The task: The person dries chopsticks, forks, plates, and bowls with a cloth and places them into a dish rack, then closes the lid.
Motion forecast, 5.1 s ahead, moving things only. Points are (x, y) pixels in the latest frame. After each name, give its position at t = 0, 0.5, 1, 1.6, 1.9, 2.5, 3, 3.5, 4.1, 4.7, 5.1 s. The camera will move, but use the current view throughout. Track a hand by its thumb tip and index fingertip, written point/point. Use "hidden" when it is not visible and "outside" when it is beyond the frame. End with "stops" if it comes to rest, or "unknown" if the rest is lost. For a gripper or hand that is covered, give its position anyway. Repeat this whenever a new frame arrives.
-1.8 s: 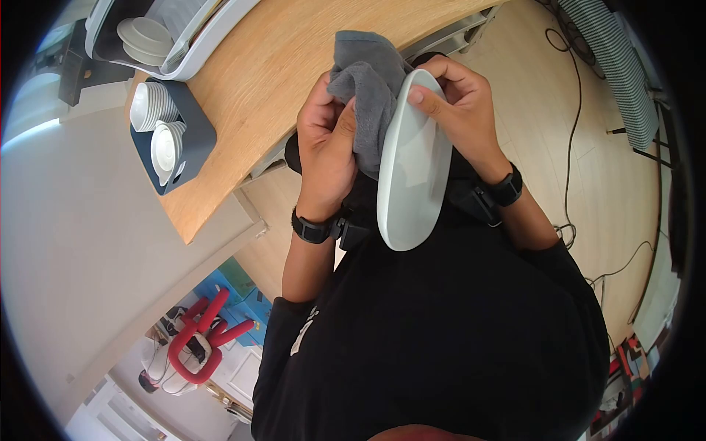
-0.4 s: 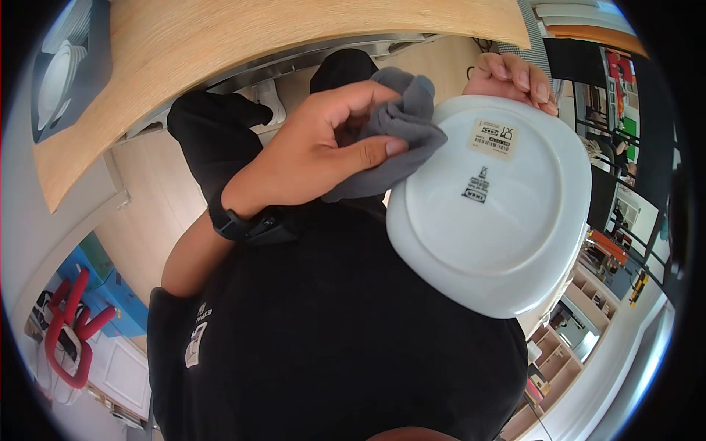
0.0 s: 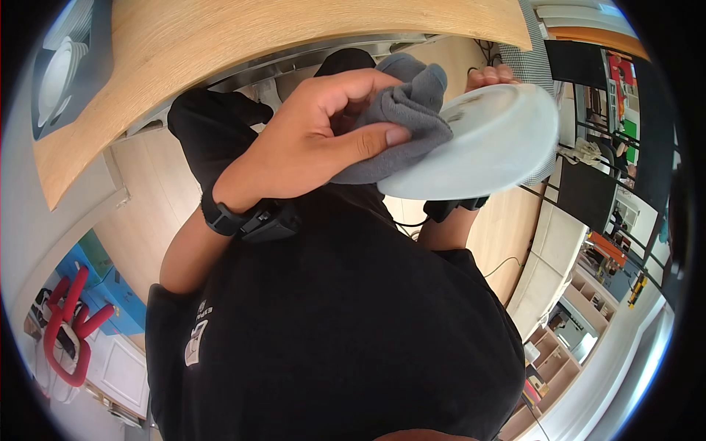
large pale square plate: (477, 143) (454, 134) (421, 42) outside hidden hidden hidden hidden hidden hidden hidden
gray cloth: (399, 119) (377, 112) (231, 8) (188, 25) (183, 28) (180, 27) (177, 27) (179, 27) stops
left hand: (405, 140)/(417, 104) (383, 113)/(394, 92) outside (150, 29)/(142, 26) stops
right hand: (511, 92)/(502, 87) (456, 71)/(431, 60) (449, 67)/(434, 53) outside unknown

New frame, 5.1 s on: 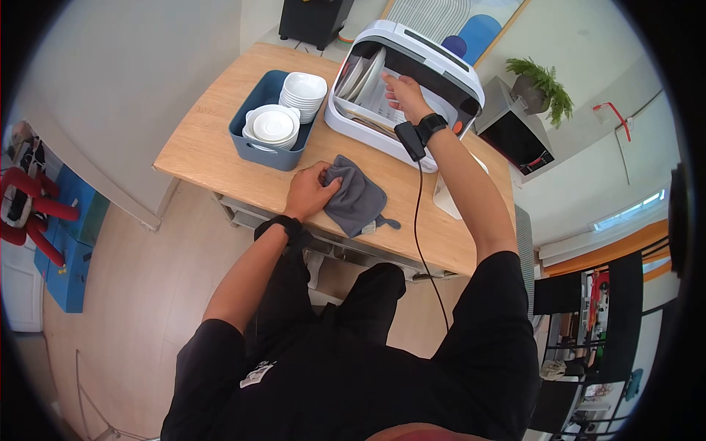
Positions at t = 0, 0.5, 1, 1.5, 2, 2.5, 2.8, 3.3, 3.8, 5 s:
gray cloth: (354, 196) (353, 198) (352, 196) (341, 178) (349, 174) (387, 177) (390, 178) stops
left hand: (340, 180)/(333, 171) (338, 182)/(334, 173) (340, 184)/(337, 172) (329, 173)/(326, 157) (322, 175)/(331, 166) (325, 183)/(332, 171) (326, 182)/(331, 172) (320, 152)/(324, 135) (303, 156)/(291, 137) (285, 133)/(288, 125)
right hand: (381, 72)/(399, 77) (347, 185)/(341, 157) (349, 187)/(345, 163) (341, 170)/(341, 158) (353, 185)/(350, 164) (385, 192)/(382, 177) (385, 193)/(388, 179) (387, 193)/(390, 177) stops

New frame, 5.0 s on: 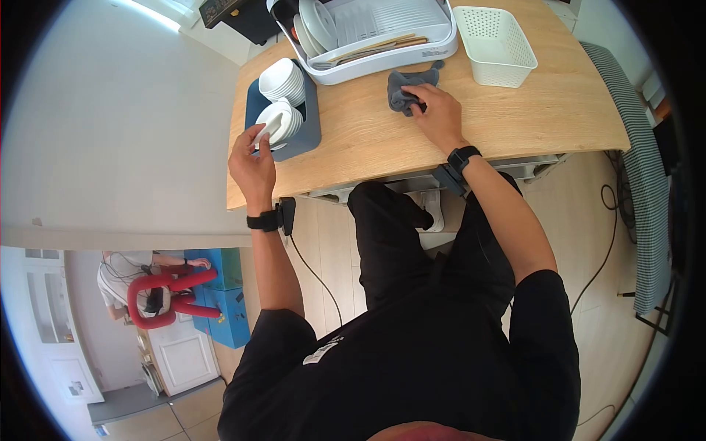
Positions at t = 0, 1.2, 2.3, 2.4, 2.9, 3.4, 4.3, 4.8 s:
gray cloth: (409, 89) (403, 99) (405, 105) (405, 105) (403, 109) (403, 107) (384, 108) (371, 110)
small round white saucer: (267, 130) (521, 284) (524, 263) (469, 193) (371, 147) (372, 148) (374, 125) (374, 128)
left hand: (265, 133)/(263, 125) (527, 351)/(495, 328) (462, 230)/(454, 214) (440, 202)/(453, 195) (370, 166)/(371, 160) (381, 168)/(351, 138) (387, 143)/(350, 112) (385, 151)/(354, 116)
right hand: (415, 105)/(405, 86) (415, 105)/(410, 86) (414, 103)/(409, 86) (415, 103)/(410, 85) (416, 104)/(410, 87) (411, 105)/(404, 86) (396, 122)/(381, 107) (383, 117)/(366, 108)

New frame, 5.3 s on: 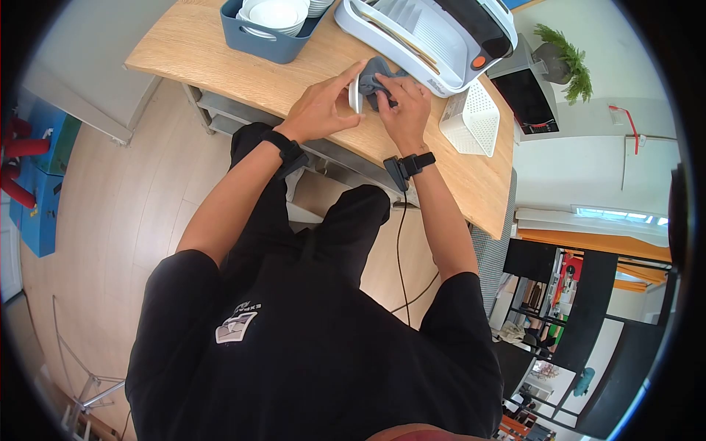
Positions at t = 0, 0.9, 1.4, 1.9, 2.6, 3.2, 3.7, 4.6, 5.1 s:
gray cloth: (377, 82) (383, 81) (374, 86) (381, 90) (389, 93) (377, 90) (378, 89) (418, 116) (423, 117)
small round white saucer: (355, 93) (358, 100) (354, 87) (358, 87) (355, 81) (347, 79) (347, 81) (364, 38) (291, 4)
left hand: (362, 118)/(363, 61) (361, 123)/(360, 73) (363, 111)/(353, 69) (364, 107)/(360, 71) (342, 78)/(350, 62) (362, 97)/(342, 57) (358, 94)/(348, 64) (347, 56)/(362, 7) (283, 17)/outside
right hand: (380, 93)/(378, 77) (384, 92)/(387, 76) (377, 102)/(375, 86) (381, 101)/(375, 92) (391, 100)/(394, 86) (378, 101)/(380, 85) (380, 98)/(383, 83) (417, 136)/(424, 124) (419, 133)/(427, 122)

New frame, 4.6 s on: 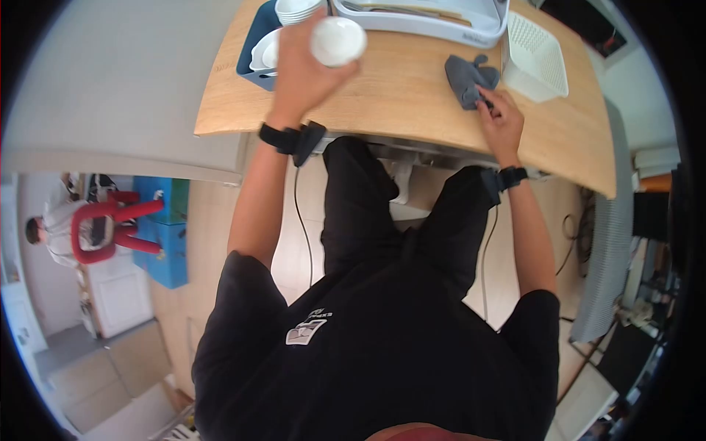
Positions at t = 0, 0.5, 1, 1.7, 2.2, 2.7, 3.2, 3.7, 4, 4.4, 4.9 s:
gray cloth: (469, 79) (475, 79) (476, 81) (476, 81) (477, 81) (479, 81) (479, 81) (478, 82) (477, 81) (478, 80) (441, 78)
small round white saucer: (338, 41) (277, 40) (279, 44) stops
small square white bowl: hidden (302, 0) (302, 0) (302, 0) (302, 0) outside outside (365, 36) (396, 71) (394, 83) (404, 86)
left hand: (350, 59)/(324, 12) (289, 51)/(273, 25) (289, 55)/(277, 40) (294, 51)/(283, 50) (286, 47)/(283, 33) (293, 19)/(288, 13) (307, 11)/outside (366, 53)/(342, 37) (383, 75)/(376, 60) (370, 73)/(380, 68) (380, 71)/(397, 66)
right hand: (478, 101)/(479, 86) (480, 97)/(481, 82) (481, 100)/(483, 84) (483, 100)/(485, 83) (482, 102)/(484, 86) (484, 102)/(486, 85) (484, 101)/(486, 85) (482, 100)/(485, 84) (481, 100)/(484, 84) (482, 101)/(485, 86) (450, 92)/(441, 76)

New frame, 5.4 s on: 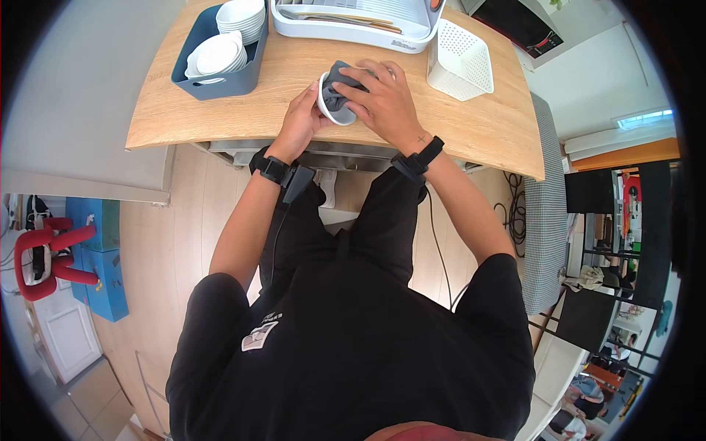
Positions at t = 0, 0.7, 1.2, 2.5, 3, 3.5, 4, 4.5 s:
gray cloth: (343, 84) (349, 90) (355, 102) (368, 105) (375, 122) (382, 115) (381, 108) (384, 114)
small square white bowl: (335, 99) (337, 96) (337, 98) (341, 101) (332, 91) (339, 83) (344, 101) (338, 88)
left hand: (313, 81)/(335, 81) (319, 85)/(332, 74) (323, 87)/(333, 74) (325, 90)/(334, 81) (303, 81)/(317, 67) (311, 86)/(322, 84) (326, 104)/(329, 107) (312, 85)/(325, 94)
right hand: (351, 102)/(338, 84) (360, 97)/(350, 88) (353, 100)/(346, 89) (372, 101)/(367, 90) (379, 125)/(376, 111) (385, 110)/(388, 93) (388, 100)/(389, 83) (387, 106)/(388, 94)

